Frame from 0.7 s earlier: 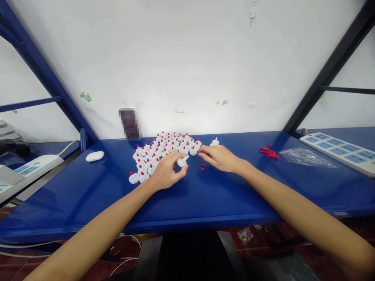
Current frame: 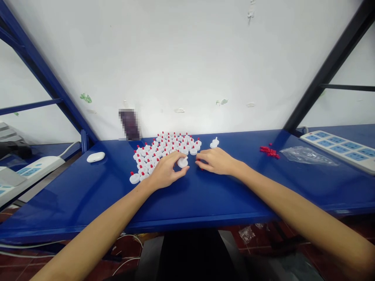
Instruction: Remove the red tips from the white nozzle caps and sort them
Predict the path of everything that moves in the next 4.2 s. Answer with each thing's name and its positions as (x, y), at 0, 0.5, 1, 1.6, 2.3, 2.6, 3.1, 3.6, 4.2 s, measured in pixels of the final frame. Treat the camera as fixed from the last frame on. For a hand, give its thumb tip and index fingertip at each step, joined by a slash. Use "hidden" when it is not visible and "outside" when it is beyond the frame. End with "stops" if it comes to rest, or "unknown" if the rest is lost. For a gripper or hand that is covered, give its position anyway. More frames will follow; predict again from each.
white nozzle cap: (183, 162) (187, 166) (192, 158) (214, 149) (213, 148) stops
small red tip: hidden hidden hidden hidden hidden hidden (182, 156) (187, 160) (190, 161)
left hand: (188, 168)/(187, 159) (191, 172)/(189, 165) (190, 168)/(190, 158) (183, 164)/(187, 161) (183, 164)/(188, 161) (182, 163)/(187, 164) (181, 162)/(182, 155) (188, 167)/(186, 163) (188, 169)/(188, 160)
right hand: (197, 163)/(201, 165) (198, 162)/(200, 165) (198, 156)/(199, 160) (216, 148)/(218, 152) (211, 152)/(208, 149) (210, 151)/(207, 145) (200, 155)/(205, 158) (197, 155)/(203, 160) (192, 160)/(196, 166)

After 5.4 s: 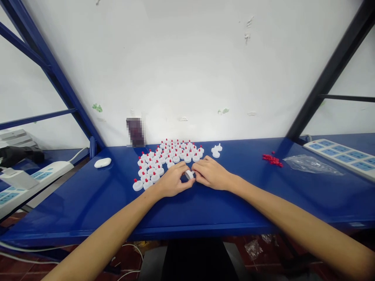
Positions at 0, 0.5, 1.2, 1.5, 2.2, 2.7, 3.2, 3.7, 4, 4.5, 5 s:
white nozzle cap: (189, 174) (190, 172) (192, 171) (191, 170) (187, 170) (186, 169) (185, 169) (212, 161) (216, 157) (212, 154) (212, 154)
left hand: (193, 179)/(188, 179) (193, 178)/(186, 179) (191, 175)/(189, 170) (194, 175)/(189, 177) (191, 173)/(180, 178) (188, 171)/(182, 179) (187, 169)/(183, 180) (191, 176)/(183, 180) (188, 173)/(177, 178) (193, 176)/(176, 181) (183, 168)/(180, 173)
right hand: (195, 173)/(196, 176) (197, 172)/(197, 173) (199, 172)/(198, 173) (198, 170)/(197, 172) (203, 165)/(211, 171) (209, 173)/(214, 174) (193, 178)/(194, 178) (215, 158)/(222, 161) (218, 156)/(222, 161) (216, 155)/(217, 158) (219, 163)/(220, 161)

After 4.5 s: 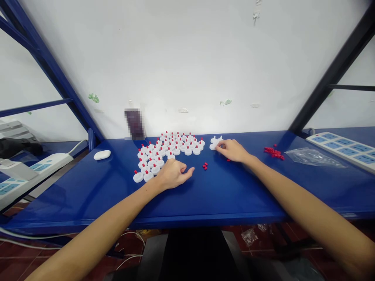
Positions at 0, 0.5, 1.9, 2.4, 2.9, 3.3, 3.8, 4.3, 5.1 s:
white nozzle cap: (213, 147) (213, 147) (213, 147) (213, 147) (212, 146) (210, 151) (210, 158) (211, 154) (216, 147)
small red tip: (228, 160) hidden (208, 166) stops
left hand: (193, 168)/(177, 173) (184, 160)/(180, 165) (197, 169)/(195, 167) (197, 167)/(196, 155) (196, 165)/(196, 160) stops
right hand: (217, 147)/(218, 151) (219, 155)/(221, 153) (210, 164)/(206, 161) (217, 147)/(218, 149) (216, 151)/(211, 150) (218, 149)/(215, 151) (209, 154)/(209, 156) (209, 150)/(210, 154) (217, 148)/(215, 147)

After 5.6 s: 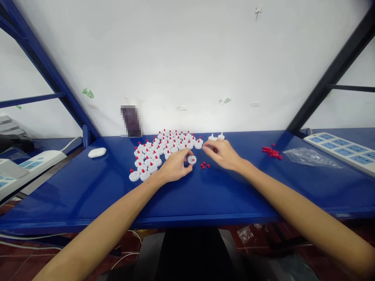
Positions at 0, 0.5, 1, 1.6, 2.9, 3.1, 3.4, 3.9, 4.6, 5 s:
white nozzle cap: (192, 159) (191, 156) (192, 156) (194, 157) (192, 159) (192, 160) (190, 160) (190, 159) (173, 152) (178, 158)
left hand: (191, 164)/(193, 158) (193, 162)/(194, 154) (193, 162)/(196, 153) (196, 164)/(200, 157) (196, 164)/(197, 160) (195, 165)/(196, 162) (195, 163)/(195, 161) (196, 161)/(193, 163) (177, 153)/(175, 151) (183, 160)/(182, 155)
right hand: (203, 149)/(203, 152) (196, 158)/(196, 157) (198, 160)/(199, 158) (201, 163)/(205, 162) (199, 164)/(203, 165) (198, 165)/(203, 165) (197, 164)/(200, 164) (194, 162)/(197, 165) (207, 154)/(216, 156) (205, 162)/(214, 164)

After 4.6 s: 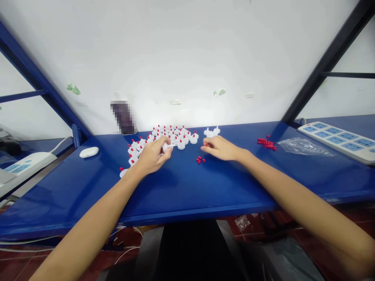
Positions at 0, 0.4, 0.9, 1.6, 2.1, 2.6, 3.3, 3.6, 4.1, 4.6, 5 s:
white nozzle cap: (166, 148) (170, 154) (178, 152) (184, 153) (209, 140) (208, 137) stops
white nozzle cap: hidden hidden hidden hidden hidden (181, 147) (182, 153) (181, 158) (180, 158) (182, 155) (185, 155)
small red tip: hidden hidden hidden hidden hidden hidden (182, 149) (183, 149) (185, 150) (186, 151) (190, 151)
left hand: (171, 148)/(170, 147) (177, 155)/(176, 151) (184, 157)/(183, 148) (189, 159)/(190, 149) (188, 164)/(191, 154) (185, 163)/(190, 155) (182, 161)/(187, 153) (183, 162)/(186, 160) (183, 161)/(185, 157) (186, 160)/(185, 152) (186, 159)/(187, 151)
right hand: (202, 148)/(211, 150) (201, 156)/(210, 158) (197, 148)/(206, 155) (193, 153)/(197, 158) (212, 140)/(209, 137) (209, 140)/(208, 142) (215, 157)/(213, 157) (206, 153)/(201, 153) (202, 156)/(197, 156) (201, 148)/(198, 151) (191, 150)/(197, 157)

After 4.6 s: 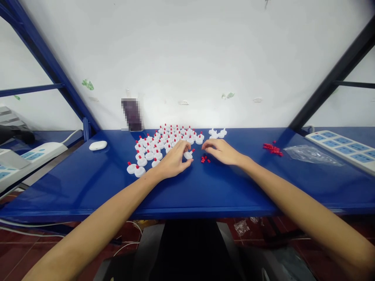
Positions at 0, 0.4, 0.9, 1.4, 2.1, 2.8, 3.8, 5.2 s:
white nozzle cap: (188, 155) (191, 154) (191, 150) (190, 151) (191, 150) (187, 154) (214, 138) (213, 138)
white nozzle cap: hidden hidden hidden hidden hidden hidden (170, 150) (192, 157)
left hand: (191, 159)/(191, 151) (192, 159)/(194, 150) (194, 158)/(193, 147) (196, 156)/(190, 157) (196, 151)/(192, 162) (189, 146)/(188, 160) (180, 139)/(173, 145) (197, 162)/(196, 156)
right hand: (208, 149)/(204, 152) (198, 150)/(203, 157) (199, 150)/(203, 158) (197, 149)/(203, 158) (198, 151)/(200, 159) (194, 150)/(199, 158) (212, 134)/(220, 142) (199, 152)/(203, 156)

